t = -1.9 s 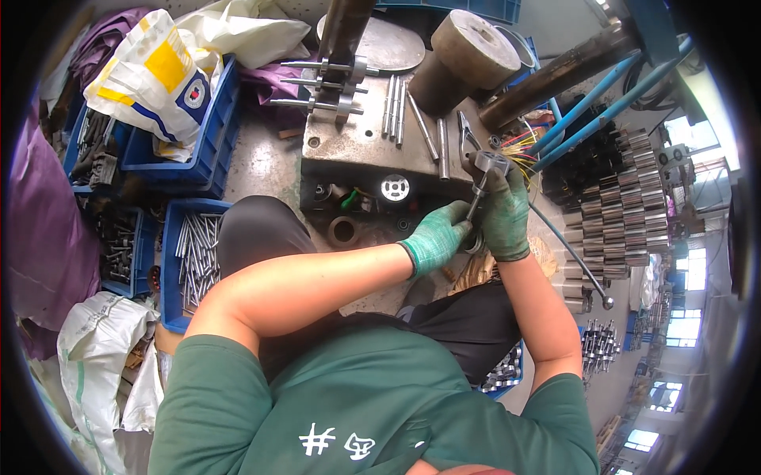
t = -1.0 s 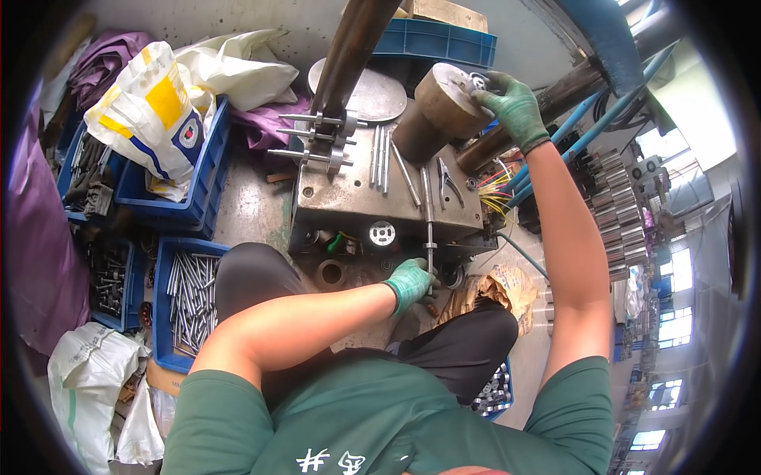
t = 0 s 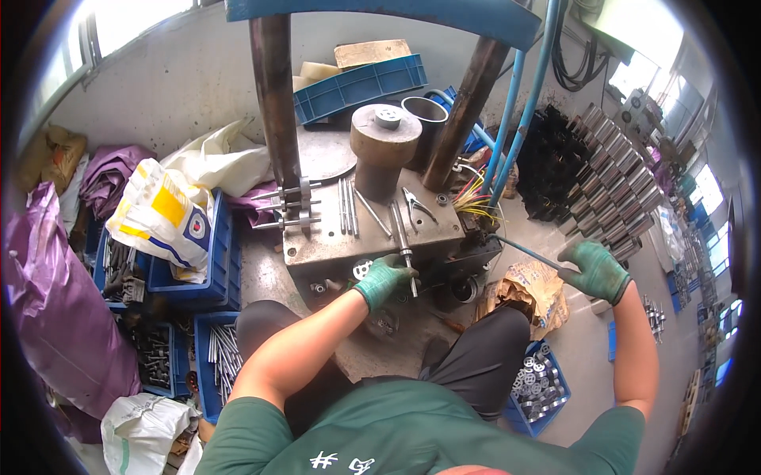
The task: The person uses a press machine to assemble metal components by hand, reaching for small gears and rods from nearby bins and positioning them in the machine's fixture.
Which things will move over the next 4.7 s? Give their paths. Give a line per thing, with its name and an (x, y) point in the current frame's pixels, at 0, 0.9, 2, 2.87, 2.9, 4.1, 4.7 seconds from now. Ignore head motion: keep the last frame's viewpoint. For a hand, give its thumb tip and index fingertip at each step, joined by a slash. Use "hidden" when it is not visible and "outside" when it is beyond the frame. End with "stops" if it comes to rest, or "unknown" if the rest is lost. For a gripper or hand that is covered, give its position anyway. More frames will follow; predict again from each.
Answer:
long press lever with ball knob: (541, 258) (540, 207) (537, 261) (527, 277) (527, 278) (529, 273) (530, 271)
steel sleeve tube: (400, 226) (322, 39) (383, 38) (396, 43) (396, 43) (396, 63) (391, 66)
steel shaft with bearing: (409, 264) (367, 89) (386, 84) (393, 82) (394, 82) stops
left hand: (417, 272)/(413, 261) (371, 83)/(366, 72) (392, 94)/(388, 97) (401, 96)/(393, 98) (401, 96)/(393, 98) (404, 97)/(397, 93) (402, 95)/(389, 87)
right hand: (564, 277)/(565, 264) (555, 148)/(562, 150) (557, 290)/(548, 277) (543, 323)/(548, 325) (544, 323)/(548, 324) (549, 319)/(549, 315) (553, 312)/(550, 308)

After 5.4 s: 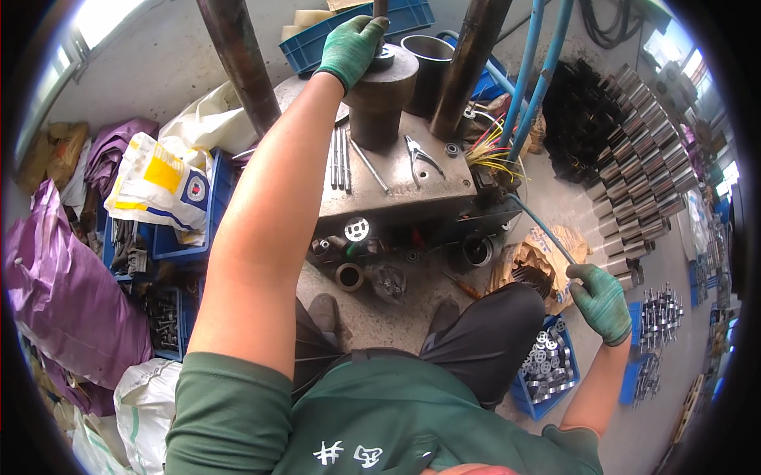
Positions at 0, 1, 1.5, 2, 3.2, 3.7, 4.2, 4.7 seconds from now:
long press lever with ball knob: (552, 237) (554, 240) (567, 226) (573, 170) (566, 229) stops
steel sleeve tube: (380, 8) (383, 8) (383, 7) outside (390, 179) stops
slotted round metal rotor: (383, 58) (383, 58) (383, 58) (380, 58) (417, 249) (348, 213) (274, 176) (293, 177)
steel shaft with bearing: hidden hidden hidden (378, 34) (411, 232) (416, 253) (266, 170) (277, 178)
left hand: (386, 20)/(383, 32) (387, 24)/(382, 34) (389, 24)/(385, 23) (385, 26)/(382, 22) (404, 204)/(420, 220) (418, 257)/(413, 250) (252, 158)/(259, 160) (254, 175)/(261, 175)
right hand: (575, 288)/(572, 279) (573, 297)/(566, 288) (608, 228)/(607, 218) (596, 92)/(606, 100) (476, 213)/(478, 201) (454, 236)/(452, 228) (451, 222)/(448, 218) (455, 216)/(448, 210)

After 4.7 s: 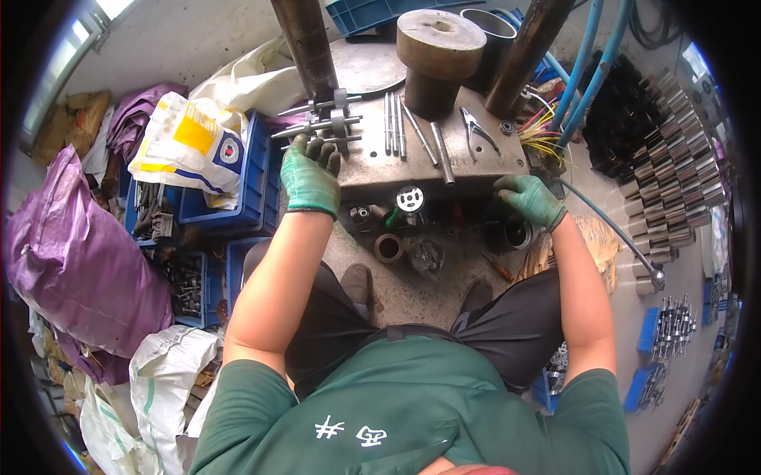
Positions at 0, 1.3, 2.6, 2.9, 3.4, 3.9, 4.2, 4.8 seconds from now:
left hand: (297, 137)/(304, 138) (281, 321)/(268, 318) (284, 396)/(289, 397) (321, 388)/(320, 387) (313, 397)/(309, 391) (189, 325)/(218, 298) (275, 401)/(272, 396) (411, 153)/(416, 143)
right hand: (503, 194)/(495, 187) (512, 201)/(507, 198) (520, 201)/(514, 198) (525, 207)/(520, 205) (526, 213)/(521, 211) (518, 233)/(516, 230) (503, 211)/(498, 201) (433, 188)/(432, 135)

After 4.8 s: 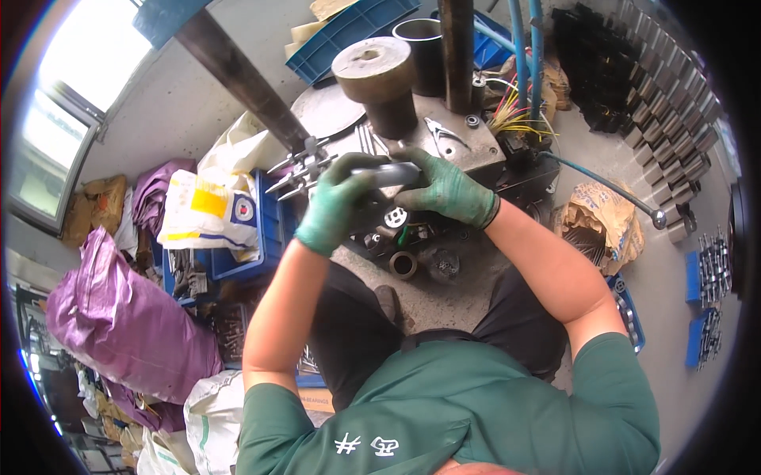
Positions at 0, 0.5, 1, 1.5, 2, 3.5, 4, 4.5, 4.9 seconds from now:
thin steel shaft: (380, 144) (380, 144) (380, 144) (380, 144) (380, 144) (380, 144) (380, 144) (380, 144) (396, 165)
stack of small bearings: (390, 176) (423, 189) (469, 127) (464, 118) hidden hidden (453, 120) stops
translucent plastic tube: (390, 176) (421, 185) (467, 127) (462, 114) (444, 100) hidden hidden hidden hidden
left hand: (372, 177)/(379, 166) (405, 145)/(418, 163) (401, 143)/(416, 148) (390, 149)/(411, 157) (367, 148)/(396, 149) (98, 262)/(109, 243) (378, 171)/(377, 168) (412, 195)/(403, 180) (398, 180)/(393, 166)
right hand: (401, 201)/(392, 154) (417, 212)/(413, 207) (480, 113)/(479, 117) (453, 126)/(456, 97) (449, 95)/(459, 70) (473, 150)/(454, 117) (481, 108)/(481, 92) (457, 128)/(453, 106) (464, 120)/(461, 104)

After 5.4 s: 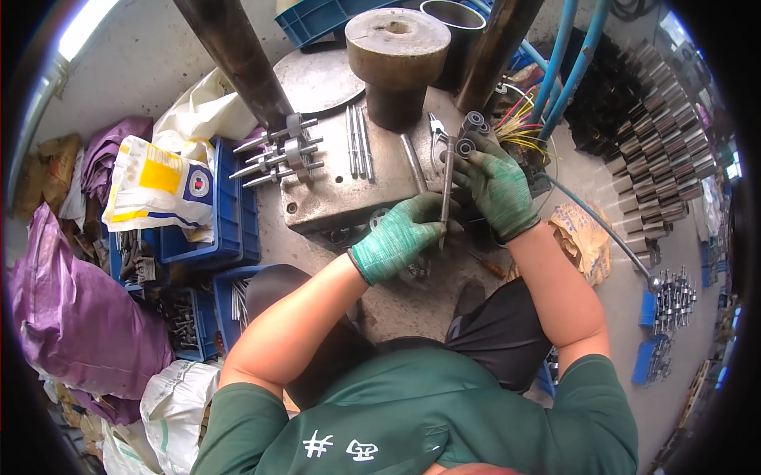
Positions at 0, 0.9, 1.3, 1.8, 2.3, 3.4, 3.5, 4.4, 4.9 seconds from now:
long press lever with ball knob: (604, 224) (604, 224) (604, 224) (604, 224) (604, 224) (604, 224) (604, 224) (606, 227) (613, 181)
steel sleeve tube: (414, 163) (414, 163) (414, 163) (414, 163) (414, 163) (418, 164) (421, 162) (414, 155) outside
slotted round metal rotor: (380, 218) (380, 218) (384, 220) (389, 223) hidden (411, 33) (402, 26) (409, 22) (409, 22)
thin steel shaft: (447, 190) (455, 193) (440, 168) (352, 134) (408, 178) (439, 208) (441, 207) (432, 219) outside
small ring bearing: (465, 147) (460, 164) (439, 173) (350, 130) (407, 172) (437, 198) (439, 196) (427, 200) outside
left hand: (446, 228)/(454, 210) (449, 227)/(449, 213) (436, 208)/(440, 192) (371, 152)/(382, 139) (424, 204)/(428, 196) (451, 223)/(454, 220) (448, 220)/(450, 213) (433, 222)/(431, 192) outside
right hand: (475, 153)/(463, 133) (472, 157)/(451, 152) (458, 175)/(425, 174) (393, 221)/(388, 225) (440, 288)/(436, 276) (434, 43)/(427, 28) (418, 34)/(416, 23) (630, 262)/(629, 247) (648, 139)/(665, 112)

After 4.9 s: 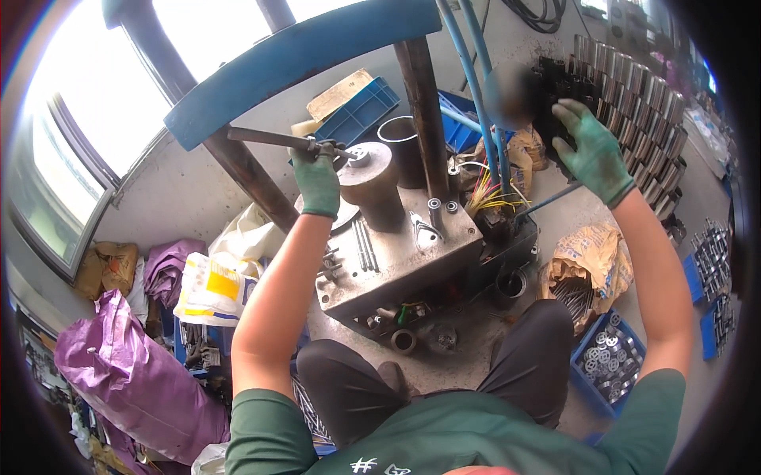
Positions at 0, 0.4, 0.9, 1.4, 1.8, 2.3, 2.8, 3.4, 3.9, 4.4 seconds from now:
long press lever with ball knob: (559, 195) (552, 178) (552, 184) (563, 232) (562, 248) (558, 254) (558, 253) (559, 213) (564, 230) (559, 247)
steel sleeve tube: (266, 138) (295, 103) (326, 83) (327, 84) (331, 83) (337, 87) (339, 93) (345, 102) stops
thin steel shaft: (327, 150) (339, 139) (350, 132) (350, 132) (352, 127) stops
small ring bearing: (313, 147) (328, 131) (345, 117) (345, 120) stops
left hand: (330, 146)/(316, 139) (337, 130)/(329, 120) (349, 129)/(347, 112) (355, 129)/(346, 121) (361, 131)/(360, 133) (361, 131)/(358, 135) (363, 131)/(361, 131) stops
right hand: (558, 142)/(559, 108) (532, 107)/(544, 99) (542, 115)/(551, 114) (593, 247)/(585, 228) (587, 297)/(589, 289) (578, 303)/(590, 305) (581, 299)/(591, 300) (587, 167)/(585, 156) (602, 230)/(588, 215) (588, 288)/(587, 283)

